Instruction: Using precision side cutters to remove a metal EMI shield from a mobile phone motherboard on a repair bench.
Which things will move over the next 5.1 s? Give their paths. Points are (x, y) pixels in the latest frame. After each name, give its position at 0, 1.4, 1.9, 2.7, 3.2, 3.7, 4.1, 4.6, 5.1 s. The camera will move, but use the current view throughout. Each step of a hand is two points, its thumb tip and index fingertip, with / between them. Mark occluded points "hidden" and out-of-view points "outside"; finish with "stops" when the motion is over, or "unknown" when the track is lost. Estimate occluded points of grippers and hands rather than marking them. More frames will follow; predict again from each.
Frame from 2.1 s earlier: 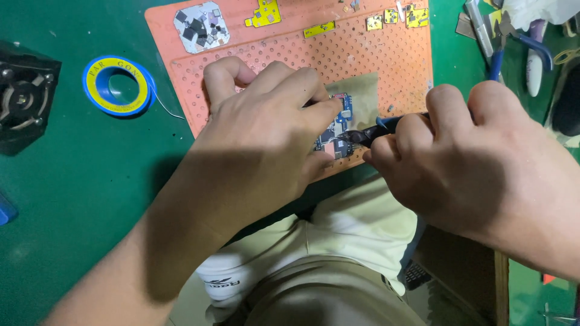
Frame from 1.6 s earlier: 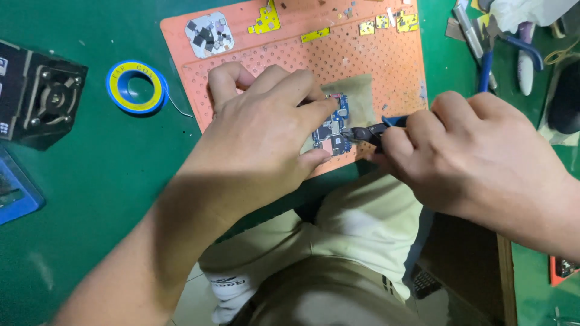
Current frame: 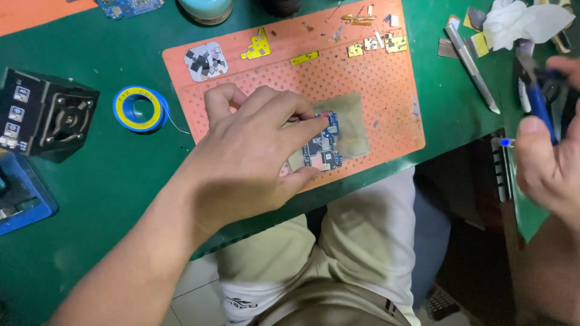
blue-handled precision side cutters: (536, 91) (364, 148) (367, 151) (361, 153) (367, 144) (362, 144) (365, 146) (359, 144) (357, 148)
black and teal-handled cutting pliers: (564, 101) hidden (497, 113) stops
blue phone motherboard: (319, 143) (305, 144) stops
left hand: (314, 172)/(323, 130) (323, 159)/(289, 146) (306, 169)/(299, 146) (306, 166)/(295, 146) (302, 162)/(293, 147) (321, 154)/(288, 149) (324, 165)/(297, 145) (315, 160)/(294, 146) (330, 158)/(297, 140)
right hand: (527, 117)/(541, 66) (347, 147)/(356, 136) (370, 147)/(348, 142) (356, 169)/(348, 138) (360, 161)/(342, 136) (372, 158)/(335, 141) (364, 156)/(340, 143) (357, 156)/(331, 145) (371, 153)/(333, 145)

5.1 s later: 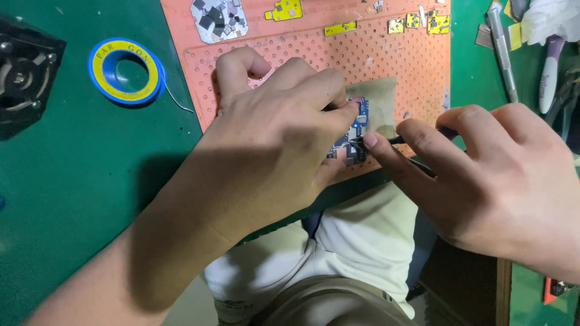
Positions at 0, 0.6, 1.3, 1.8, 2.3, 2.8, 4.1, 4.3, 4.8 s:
blue-handled precision side cutters: (397, 141) (412, 140) (402, 139) (398, 139) (400, 143) (395, 144) (400, 145) (405, 144) (412, 143)
left hand: (372, 153)/(333, 128) (340, 161)/(341, 130) (364, 151)/(332, 136) (379, 153)/(334, 128) (367, 156)/(337, 126) (333, 158)/(330, 133) (328, 156)/(335, 136) (330, 160)/(341, 134) (345, 158)/(342, 127)
right hand: (415, 148)/(369, 137) (410, 155)/(390, 132) (412, 161)/(381, 141) (411, 153)/(377, 137) (414, 162)/(381, 141) (392, 151)/(390, 141) (412, 158)/(391, 147) (398, 167)/(386, 145) (405, 161)/(392, 130)

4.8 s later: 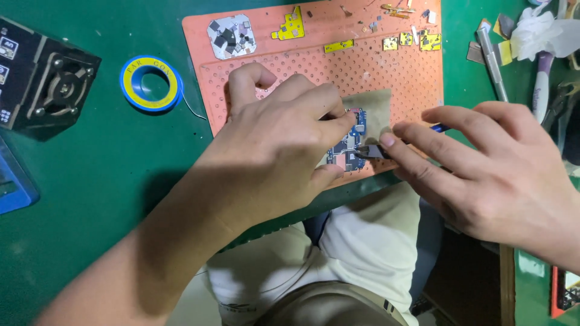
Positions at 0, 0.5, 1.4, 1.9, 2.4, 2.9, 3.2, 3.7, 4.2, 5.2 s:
blue-handled precision side cutters: (401, 149) (394, 146) (392, 150) (409, 137) (401, 153) (404, 146) (403, 146) stops
left hand: (341, 162)/(338, 135) (346, 162)/(336, 132) (342, 166)/(338, 139) (341, 159)/(333, 138) (356, 165)/(333, 138) (353, 159)/(334, 135) (360, 157)/(333, 139) (363, 160)/(330, 140) (338, 171)/(337, 141) (343, 162)/(333, 140)
right hand: (396, 166)/(383, 138) (400, 166)/(374, 144) (393, 171)/(376, 148) (400, 167)/(374, 142) (408, 180)/(394, 141) (398, 169)/(381, 146) (394, 174)/(379, 142) (398, 163)/(374, 146) (383, 170)/(379, 146) (402, 166)/(374, 147)

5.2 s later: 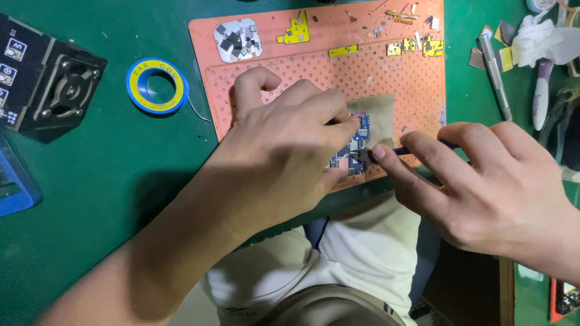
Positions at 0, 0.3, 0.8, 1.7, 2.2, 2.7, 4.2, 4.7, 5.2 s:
left hand: (345, 165)/(337, 143) (340, 168)/(336, 142) (350, 177)/(341, 142) (335, 166)/(336, 140) (339, 172)/(338, 147) (345, 169)/(339, 141) (339, 163)/(334, 143) (341, 164)/(336, 140) (340, 167)/(336, 139)
right hand: (404, 170)/(377, 151) (402, 167)/(375, 149) (394, 174)/(383, 147) (408, 161)/(374, 147) (389, 171)/(382, 147) (403, 169)/(369, 151) (401, 172)/(369, 150) (413, 166)/(370, 151) (400, 171)/(369, 149)

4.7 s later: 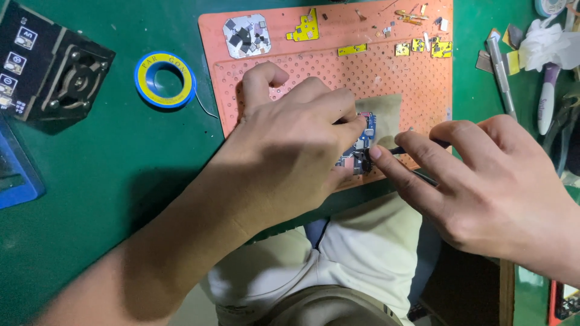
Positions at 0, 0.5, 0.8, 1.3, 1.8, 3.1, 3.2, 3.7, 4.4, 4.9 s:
blue-handled precision side cutters: (401, 151) (398, 149) (400, 149) (398, 151) (396, 152) (418, 146) (426, 157) (427, 154) (421, 147) (414, 152)
blue phone motherboard: (356, 144) (354, 145) (354, 144) (354, 144) (354, 145) (358, 149) (356, 147) (373, 141) (369, 139) (366, 140)
left hand: (347, 163)/(343, 139) (345, 167)/(343, 138) (346, 170)/(342, 137) (345, 169)/(342, 139) (343, 171)/(339, 140) (342, 166)/(342, 145) (348, 165)/(346, 143) (377, 158)/(375, 121) (375, 154)/(364, 128) (384, 152)/(351, 144)
right hand: (419, 167)/(377, 151) (406, 172)/(375, 149) (404, 173)/(376, 150) (405, 173)/(377, 151) (413, 170)/(374, 150) (413, 167)/(405, 140) (420, 170)/(413, 135) (420, 171)/(414, 142) (416, 159)/(397, 148) (407, 159)/(405, 143)

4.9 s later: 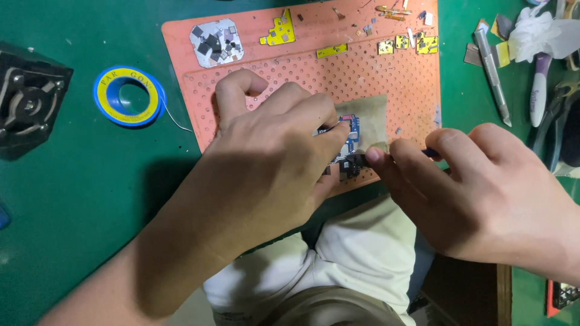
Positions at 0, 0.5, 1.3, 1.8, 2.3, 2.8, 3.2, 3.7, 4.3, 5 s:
blue-handled precision side cutters: (393, 158) (401, 162) (402, 151) (401, 155) (396, 152) (399, 158) (394, 151) (388, 153) (390, 157) (482, 185)
blue phone motherboard: (340, 149) (341, 150) (341, 148) (340, 150) (338, 151) (339, 153) (339, 153) (337, 151) (338, 150) (365, 152)
left hand: (361, 161)/(324, 154) (350, 176)/(329, 151) (351, 165)/(326, 151) (332, 173)/(323, 155) (331, 171)/(323, 152) (348, 177)/(327, 151) (337, 177)/(319, 156) (347, 168)/(325, 149) (346, 177)/(329, 149) (344, 171)/(380, 131)
right hand: (387, 166)/(383, 149) (392, 176)/(386, 141) (391, 160)/(380, 142) (386, 163)/(385, 136) (391, 175)/(365, 149) (387, 176)/(370, 149) (375, 172)/(367, 146) (392, 173)/(356, 150) (379, 175)/(366, 150) (458, 186)/(463, 153)

